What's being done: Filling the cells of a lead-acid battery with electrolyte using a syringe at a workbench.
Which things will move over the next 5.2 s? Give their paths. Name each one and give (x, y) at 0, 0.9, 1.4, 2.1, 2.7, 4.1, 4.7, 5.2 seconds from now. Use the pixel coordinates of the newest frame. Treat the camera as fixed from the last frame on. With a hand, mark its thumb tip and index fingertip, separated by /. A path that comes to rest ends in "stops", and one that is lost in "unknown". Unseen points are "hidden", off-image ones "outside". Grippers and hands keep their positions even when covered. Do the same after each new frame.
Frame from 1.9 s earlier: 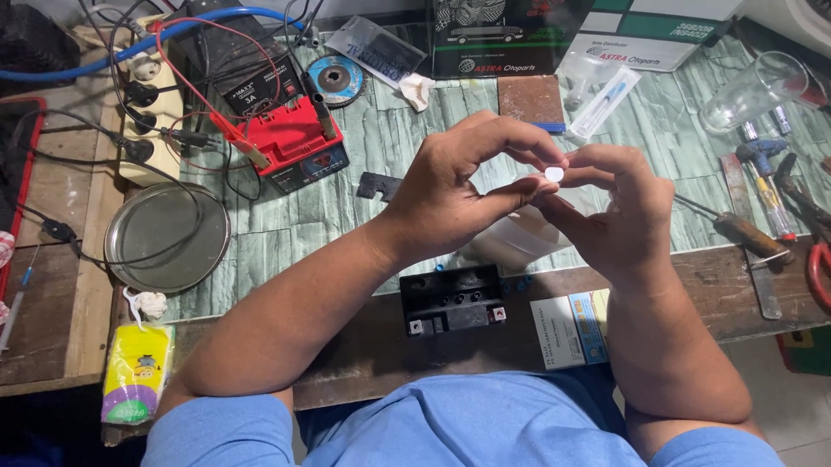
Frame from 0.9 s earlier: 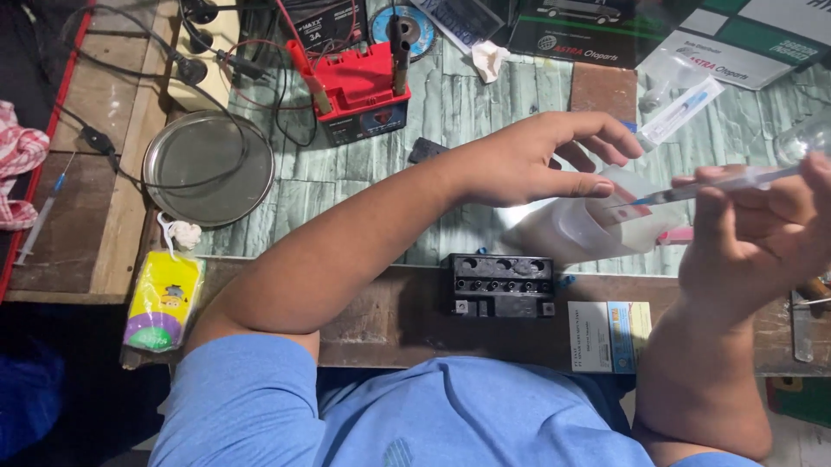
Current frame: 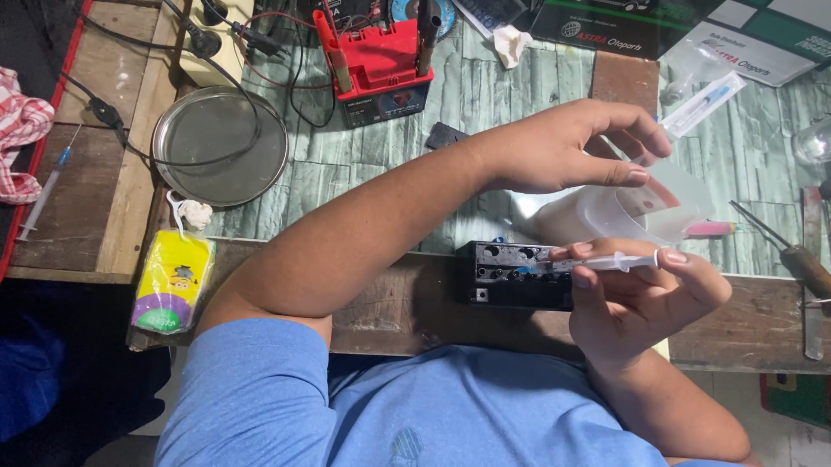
clear syringe with blue needle hub: (580, 265) (546, 271) (539, 273) (545, 277) (547, 283) (680, 181) (666, 179) (668, 177)
left hand: (645, 178)/(663, 159) (595, 286)/(605, 240) (586, 277)/(616, 258) (572, 264)/(621, 260) (579, 282)/(622, 271) (703, 194)/(715, 166) (689, 187)/(721, 164) (691, 183)/(727, 162)
right hand: (587, 261)/(663, 266) (543, 277)/(608, 268) (541, 278)/(600, 273) (540, 283)/(582, 276) (539, 285)/(573, 275) (646, 196)/(700, 163) (643, 190)/(671, 149) (645, 191)/(664, 148)

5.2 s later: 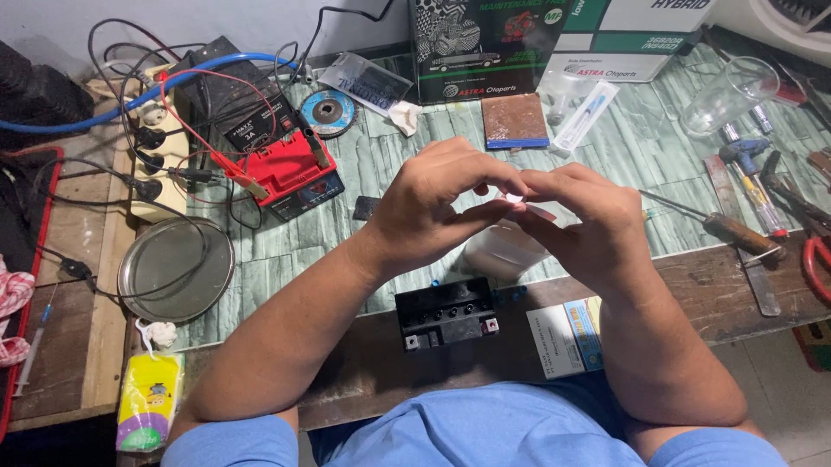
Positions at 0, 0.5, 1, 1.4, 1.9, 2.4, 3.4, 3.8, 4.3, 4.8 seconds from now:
clear syringe with blue needle hub: (513, 202) (515, 200) (517, 194) (532, 189) (625, 198) (465, 289) (455, 301) (448, 311) stops
left hand: (520, 206)/(530, 186) (518, 209)/(512, 192) (517, 206)/(515, 184) (487, 195)/(509, 165) (496, 203)/(516, 192) (492, 199)/(520, 194) (502, 196)/(525, 185) stops
right hand: (517, 213)/(508, 178) (510, 210)/(518, 189) (511, 208)/(526, 181) (521, 204)/(556, 147) (651, 203)/(645, 184) (472, 291)/(511, 278) (447, 312)/(490, 289) (451, 321)/(477, 300) (450, 324)/(468, 304) (448, 320)/(458, 306)

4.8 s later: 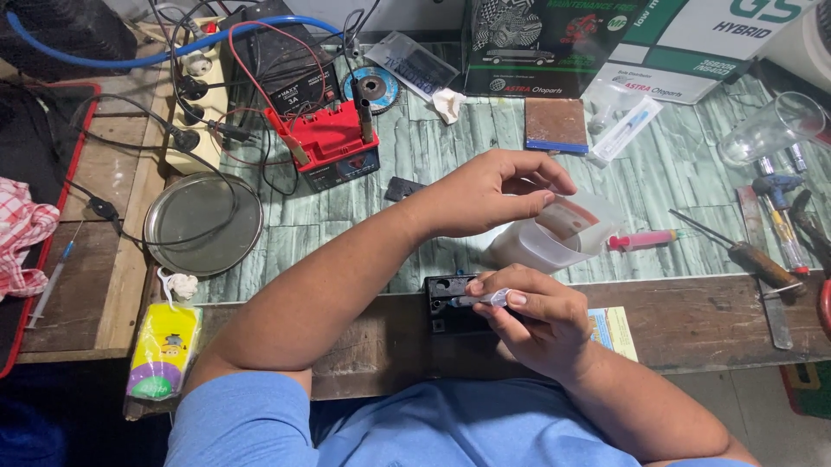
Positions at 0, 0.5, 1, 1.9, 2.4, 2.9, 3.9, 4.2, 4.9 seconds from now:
clear syringe with blue needle hub: (487, 300) (526, 296) (619, 169) (582, 201) stops
left hand: (551, 199)/(573, 192) (550, 197)/(575, 190) (540, 189)/(569, 179) (586, 218)/(600, 168) (582, 208)/(590, 178) (583, 207)/(590, 187) (580, 208)/(587, 182) (579, 207)/(588, 184) (582, 208)/(589, 172)
right hand: (481, 308)/(501, 294) (517, 303)/(576, 291) (611, 164)/(673, 129) (555, 218)/(598, 172) (563, 205)/(572, 186) (559, 215)/(570, 199) (558, 213)/(568, 201) (560, 217)/(568, 204) (560, 212)/(579, 201)

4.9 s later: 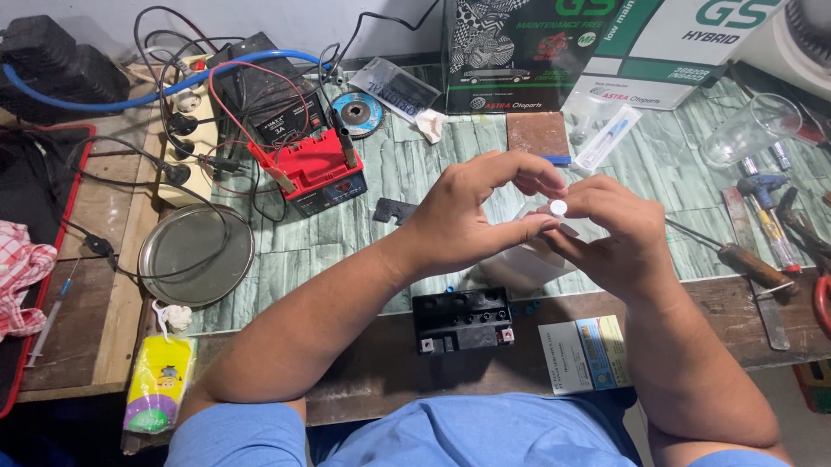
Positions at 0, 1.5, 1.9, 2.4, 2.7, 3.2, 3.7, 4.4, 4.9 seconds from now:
clear syringe with blue needle hub: (552, 213) (558, 217) (585, 207) (649, 231) (493, 288) (476, 296) (461, 304) (457, 309) (457, 311)
right hand: (540, 226)/(556, 215) (552, 219)/(583, 177) (579, 207)/(622, 171) (659, 226)/(690, 209) (496, 294)/(531, 264) (464, 304)/(499, 274) (453, 309)/(470, 281) (449, 307)/(461, 290) (451, 310)/(455, 299)

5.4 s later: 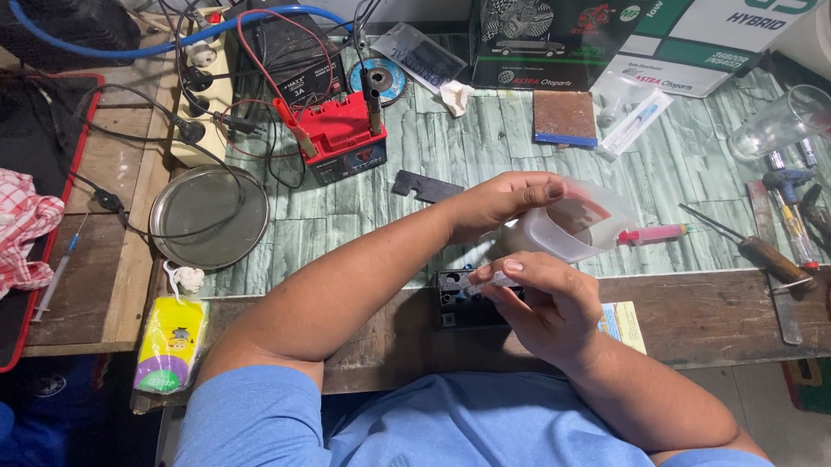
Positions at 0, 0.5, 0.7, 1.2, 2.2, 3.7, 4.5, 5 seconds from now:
clear syringe with blue needle hub: (491, 282) (590, 260) (673, 216) (660, 186) (600, 201) (594, 194) (592, 195) (611, 205)
left hand: (563, 188)/(588, 200) (561, 189)/(589, 209) (560, 189)/(590, 206) (565, 175)/(585, 180) (608, 216)/(617, 177) (600, 200)/(606, 179) (600, 207)/(607, 166) (541, 199)/(555, 169)
right hand: (480, 285)/(497, 265) (595, 259)/(649, 248) (693, 213)/(751, 199) (668, 181)/(732, 162) (580, 213)/(622, 185) (568, 209)/(613, 175) (577, 208)/(605, 188) (602, 204)/(667, 182)

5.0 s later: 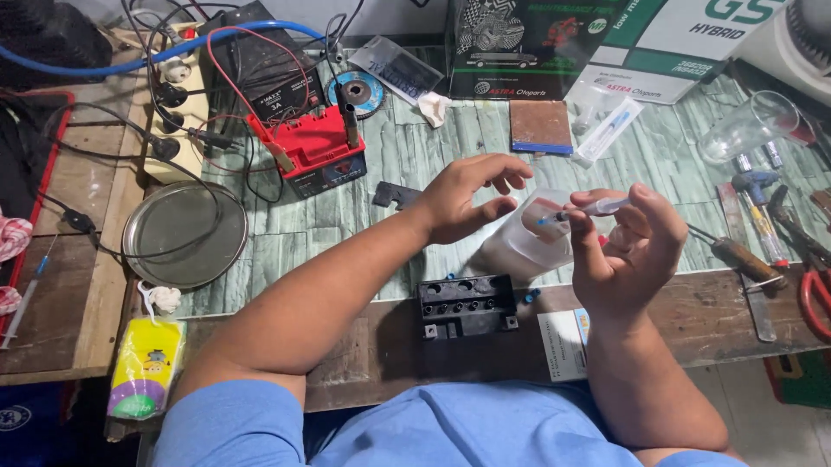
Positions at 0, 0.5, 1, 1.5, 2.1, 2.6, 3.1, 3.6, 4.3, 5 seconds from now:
clear syringe with blue needle hub: (584, 211) (661, 199) (577, 299) (496, 292) (491, 293) (487, 297) (487, 298) (485, 298) (484, 298) (628, 241)
left hand: (517, 207)/(531, 176) (521, 252)/(501, 228) (520, 253)/(495, 224) (521, 253)/(492, 224) (521, 252)/(492, 224) (521, 253)/(493, 224) (522, 252)/(494, 225) (523, 252)/(494, 226) (524, 250)/(503, 222) (503, 248)/(499, 211)
right hand: (576, 210)/(635, 187) (645, 198)/(729, 187) (574, 301)/(651, 293) (494, 296)/(547, 296) (491, 297)/(540, 295) (499, 300)/(534, 296) (496, 299)/(539, 296) (496, 302)/(533, 296) (481, 297)/(510, 296) (640, 232)/(699, 239)

